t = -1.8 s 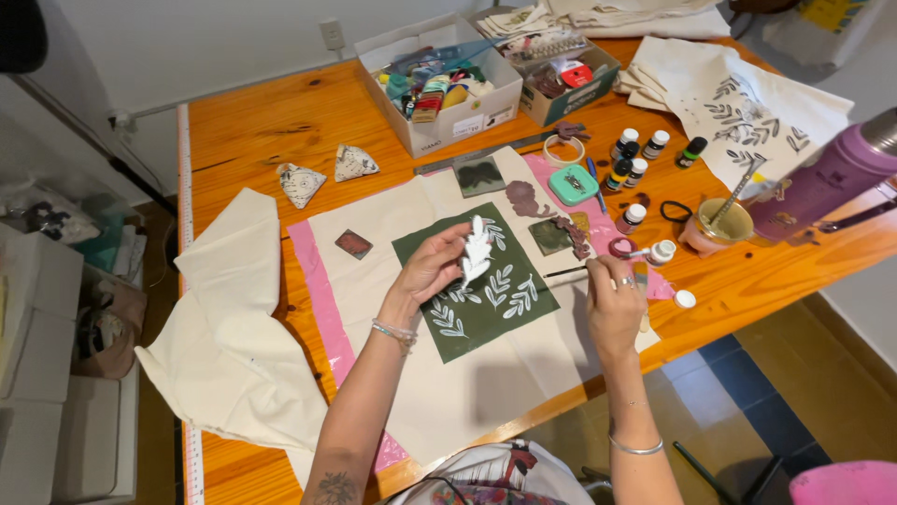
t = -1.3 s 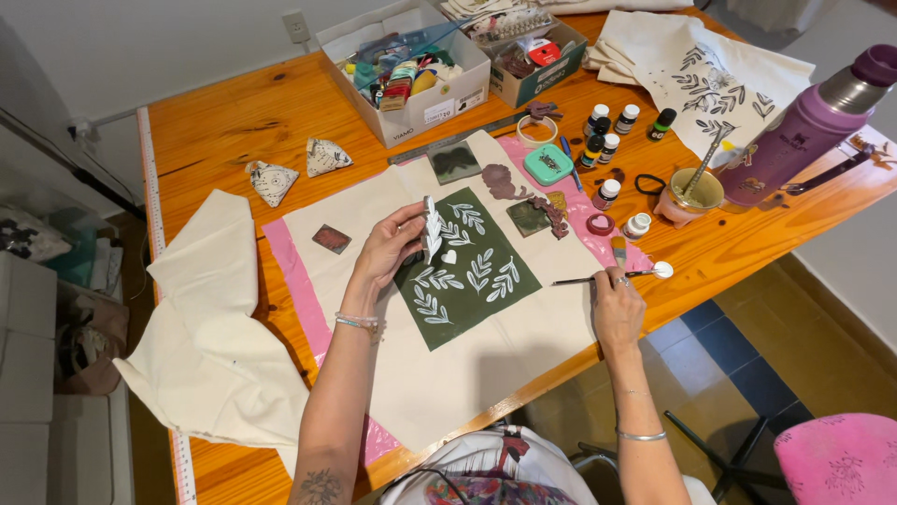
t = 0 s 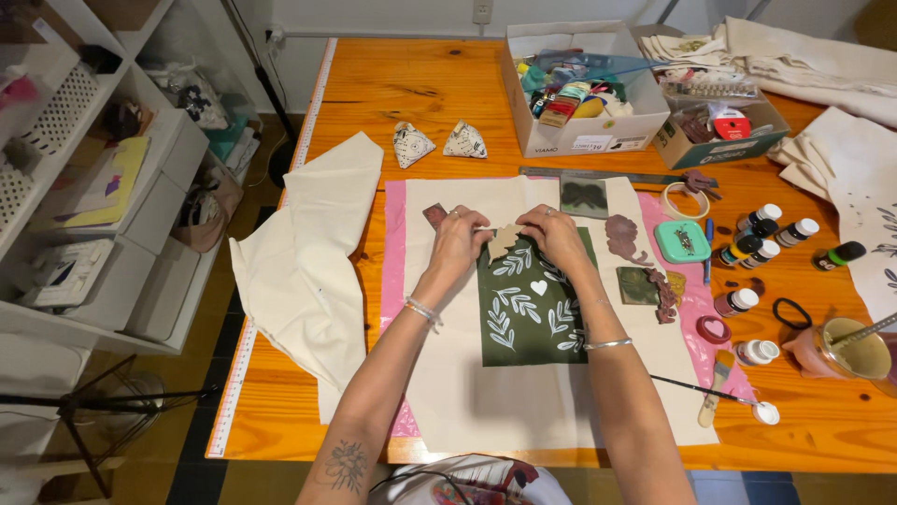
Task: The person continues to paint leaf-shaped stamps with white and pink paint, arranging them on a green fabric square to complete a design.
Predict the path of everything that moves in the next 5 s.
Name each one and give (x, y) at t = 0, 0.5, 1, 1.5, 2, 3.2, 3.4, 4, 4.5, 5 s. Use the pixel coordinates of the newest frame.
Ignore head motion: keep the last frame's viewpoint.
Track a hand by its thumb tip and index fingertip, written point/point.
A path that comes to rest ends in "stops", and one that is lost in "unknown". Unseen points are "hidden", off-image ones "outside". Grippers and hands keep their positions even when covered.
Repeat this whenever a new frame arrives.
left hand: (492, 234)/(487, 227) (488, 264)/(485, 264) (491, 263)/(490, 246) (490, 263)/(493, 247) (491, 266)/(492, 257) (508, 264)/(505, 245) (514, 272)/(519, 235) (512, 276)/(519, 243) stops
right hand: (521, 228)/(516, 222) (519, 232)/(514, 226) (517, 233)/(511, 228) (517, 233)/(512, 230) (516, 237)/(512, 234) (505, 254)/(519, 232) (510, 254)/(519, 231) (530, 254)/(522, 236) (529, 254)/(518, 244) (536, 266)/(518, 242)

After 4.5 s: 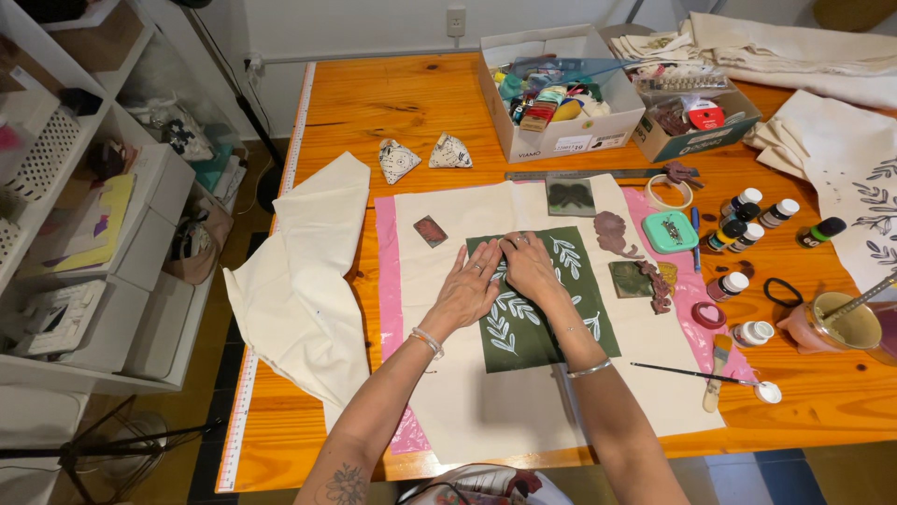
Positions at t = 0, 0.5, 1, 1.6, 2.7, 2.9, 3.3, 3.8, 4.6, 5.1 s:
leaf-shaped stamp: hidden hidden hidden hidden hidden (504, 240) (500, 247) (500, 246) (444, 220) (458, 225)
left hand: (499, 282)/(502, 250) (500, 284)/(500, 251) (503, 268)/(511, 227) (515, 267)/(515, 233) (521, 266)/(522, 231) (505, 250)/(505, 229) (500, 262)/(493, 249) (498, 259)/(492, 241) (435, 218)/(443, 210) (449, 225)/(457, 217)
right hand: (513, 258)/(501, 249) (520, 269)/(500, 248) (521, 273)/(500, 255) (574, 261)/(560, 235) (605, 311)/(595, 283) (609, 316)/(601, 286) (611, 323)/(605, 293) (614, 330)/(607, 298) (712, 380)/(698, 362) (712, 376)/(696, 369)

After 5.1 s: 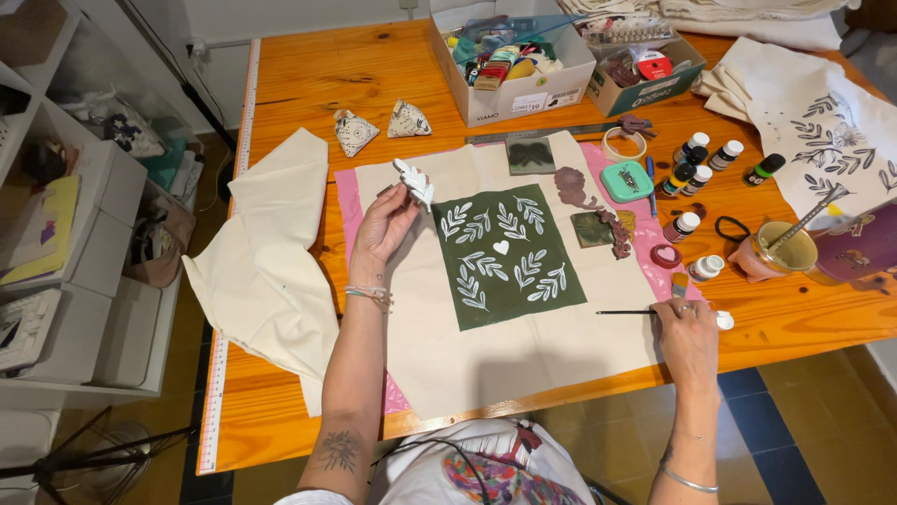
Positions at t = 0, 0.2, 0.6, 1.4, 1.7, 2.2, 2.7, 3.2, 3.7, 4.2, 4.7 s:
leaf-shaped stamp: (415, 184) (427, 192) (408, 193) (483, 259) (453, 245) (460, 269) (499, 291) (459, 271) (420, 256) (428, 258) (481, 277)
thin black paintbrush: (657, 311) (662, 297) (713, 293) (657, 271) (736, 281) (628, 298) (601, 294) (647, 277) (644, 278) (643, 282) (579, 290)
left hand: (406, 184)/(413, 175) (420, 195)/(428, 182) (396, 197)/(410, 177) (487, 263)/(476, 247) (447, 247)/(450, 233) (456, 268)/(455, 258) (497, 282)/(486, 272) (453, 269)/(447, 255) (414, 257)/(413, 248) (424, 257)/(422, 249) (477, 273)/(467, 268)
right hand: (670, 309)/(655, 305) (669, 297)/(661, 295) (702, 284)/(705, 283) (633, 261)/(638, 263) (713, 264)/(722, 265) (608, 270)/(609, 270) (596, 290)/(592, 267) (639, 269)/(637, 259) (635, 267)/(631, 259) (632, 270)/(628, 263) (556, 292)/(550, 282)

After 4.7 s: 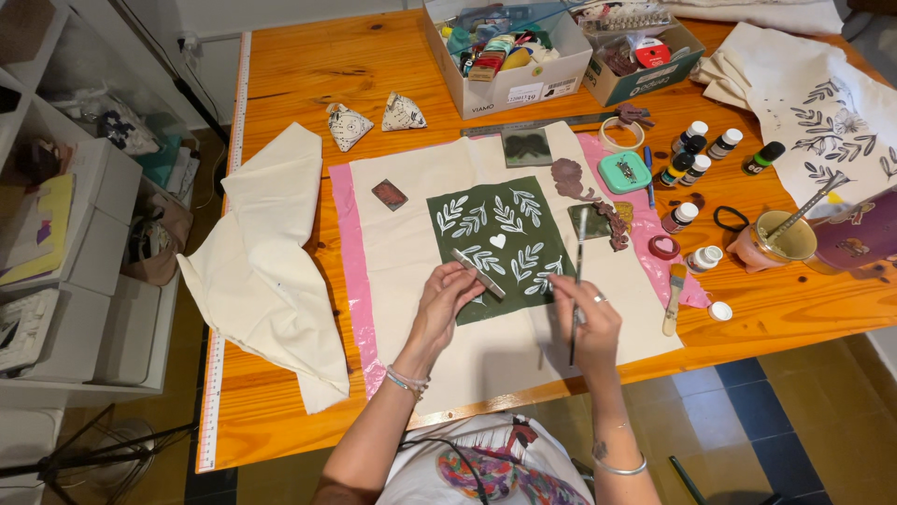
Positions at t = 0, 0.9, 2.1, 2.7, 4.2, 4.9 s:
leaf-shaped stamp: (479, 274) (501, 267) (603, 247) (596, 250) (587, 255) (584, 258)
thin black paintbrush: (577, 286) (727, 285) (810, 250) (813, 252) (731, 234) (712, 233)
left hand: (474, 270)/(464, 264) (494, 266)/(498, 255) (592, 237)/(603, 236) (585, 241)/(596, 238) (578, 235)/(589, 246) (581, 235)/(593, 248)
right hand: (554, 289)/(548, 279) (691, 260)/(695, 259) (781, 241)/(782, 250) (787, 243)/(788, 252) (692, 232)/(678, 235) (673, 234)/(658, 235)

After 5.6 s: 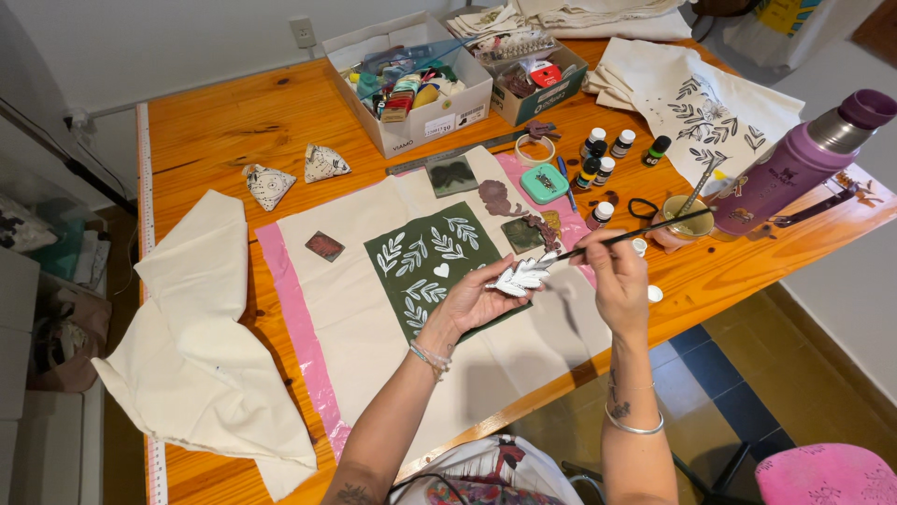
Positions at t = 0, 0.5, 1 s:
thin black paintbrush: (628, 236) (653, 248) (630, 258)
right hand: (591, 241)/(579, 244) (629, 244)/(613, 246) (597, 255)/(583, 259)

